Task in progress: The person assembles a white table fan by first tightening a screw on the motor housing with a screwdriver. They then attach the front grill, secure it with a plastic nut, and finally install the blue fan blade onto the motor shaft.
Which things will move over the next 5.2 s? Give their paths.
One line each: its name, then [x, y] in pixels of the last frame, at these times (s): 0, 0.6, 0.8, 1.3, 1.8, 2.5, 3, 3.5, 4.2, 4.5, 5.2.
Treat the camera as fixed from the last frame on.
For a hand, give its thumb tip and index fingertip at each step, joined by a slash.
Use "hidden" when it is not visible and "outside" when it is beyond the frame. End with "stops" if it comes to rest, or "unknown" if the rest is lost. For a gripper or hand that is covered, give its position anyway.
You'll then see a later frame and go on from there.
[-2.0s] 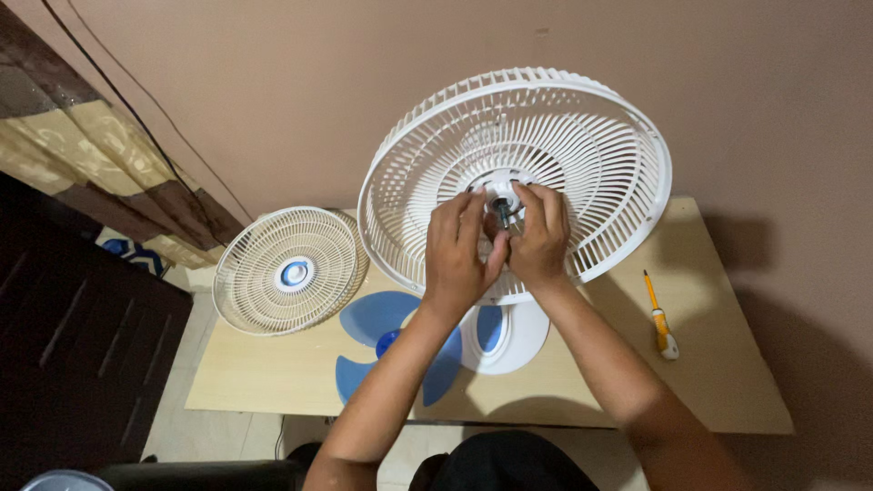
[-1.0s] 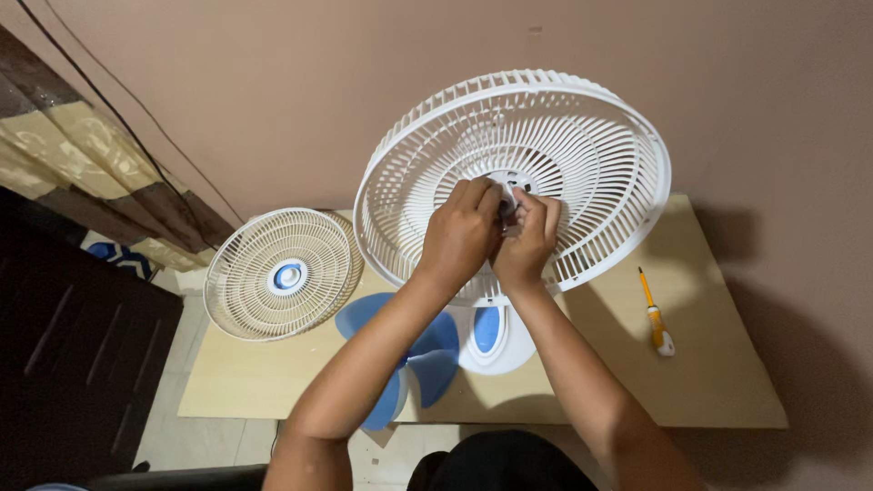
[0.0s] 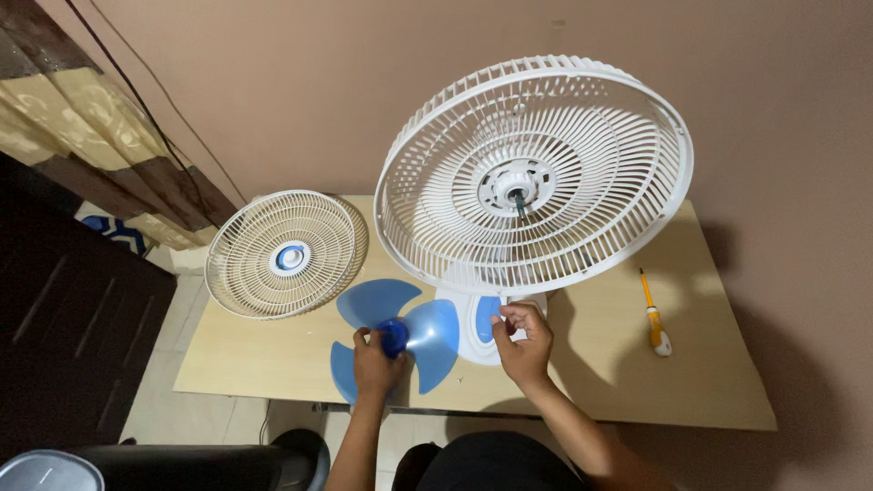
blue three-blade fan propeller: [391, 337] [334, 367] [365, 344] [491, 285] [535, 322] [548, 332] [515, 314] [471, 328] [470, 340] [470, 317] [508, 226]
left hand: [400, 356]/[382, 333] [349, 387]/[329, 377] [391, 367]/[351, 363] [458, 317]/[382, 275] [506, 350]/[482, 332] [518, 355]/[508, 335] [500, 342]/[478, 304] [452, 359]/[432, 318] [454, 365]/[437, 329] [461, 340]/[439, 304] [489, 251]/[472, 228]
right hand: [494, 318]/[503, 311] [436, 387]/[440, 340] [458, 357]/[451, 349] [611, 299]/[611, 282] [641, 304]/[647, 279] [625, 278]/[604, 255] [585, 286]/[587, 264] [497, 219]/[510, 206] [496, 222]/[505, 199] [571, 242]/[565, 220] [550, 281]/[639, 268]

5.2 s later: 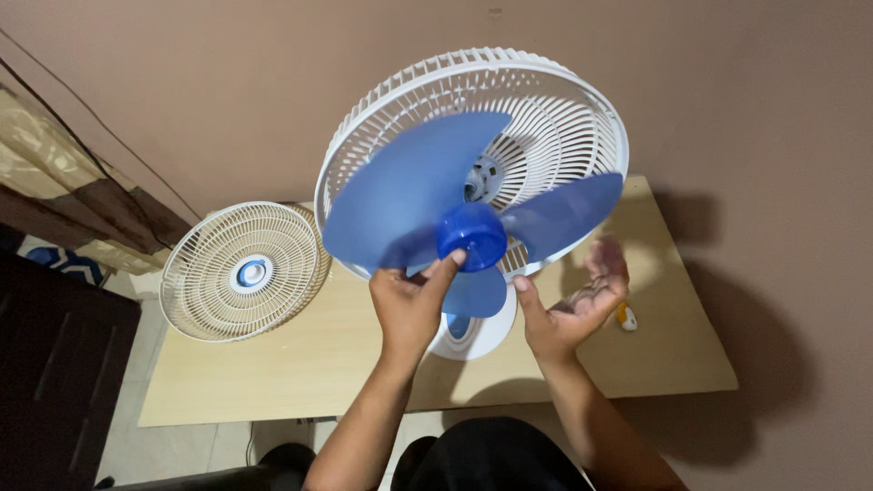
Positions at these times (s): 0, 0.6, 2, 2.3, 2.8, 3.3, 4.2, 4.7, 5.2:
blue three-blade fan propeller: [471, 236] [506, 318] [474, 220] [472, 212] [472, 200] [475, 200] [474, 201] [479, 199] [480, 197]
left hand: [457, 255]/[437, 233] [482, 336]/[474, 316] [457, 233]/[446, 225] [454, 227]/[442, 221] [455, 216]/[436, 205] [338, 190]/[288, 142] [340, 197]/[331, 144] [379, 251]/[310, 215] [344, 233]/[360, 172]
right hand: [521, 278]/[605, 257] [507, 316]/[524, 295] [493, 234]/[491, 232] [490, 227]/[488, 226] [489, 214]/[490, 212] [486, 211]/[493, 211] [486, 213]/[495, 210] [491, 208]/[501, 211] [492, 207]/[501, 210]

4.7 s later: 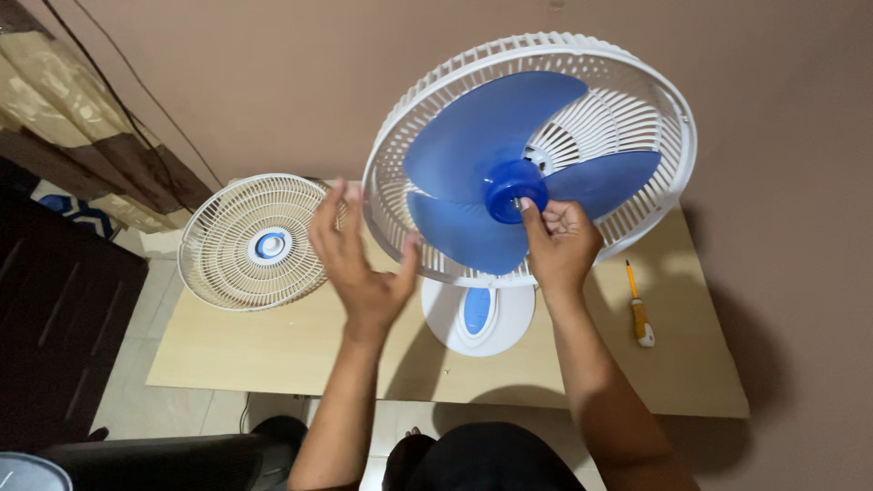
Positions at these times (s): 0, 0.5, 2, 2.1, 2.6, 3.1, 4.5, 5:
left hand: [414, 231]/[354, 186] [380, 209]/[400, 150] [412, 263]/[422, 195] [404, 261]/[417, 194] [391, 251]/[402, 180] [390, 250]/[403, 180] [364, 226]/[367, 151] [366, 232]/[362, 150]
right hand: [526, 202]/[536, 205] [527, 200]/[536, 204] [539, 197]/[548, 178] [540, 197]/[547, 180] [496, 221]/[549, 181] [498, 222]/[547, 182] [492, 222]/[536, 202] [473, 247]/[500, 237]

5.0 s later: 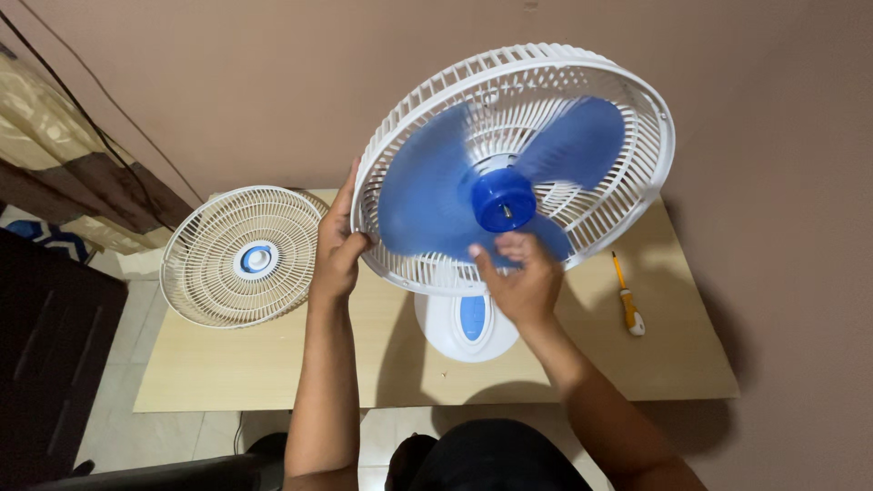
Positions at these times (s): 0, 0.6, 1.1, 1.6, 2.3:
white table fan with rear grill: [510, 179] [513, 174] [512, 174] [522, 163] [522, 163]
left hand: [368, 241]/[359, 158] [372, 244]/[347, 164] [370, 242]/[364, 172] [290, 286]/[287, 274] [262, 259]/[249, 252]
right hand: [474, 249]/[501, 239] [490, 246]/[529, 215] [487, 225]/[535, 182] [519, 278]/[515, 280] [461, 318]/[472, 325]

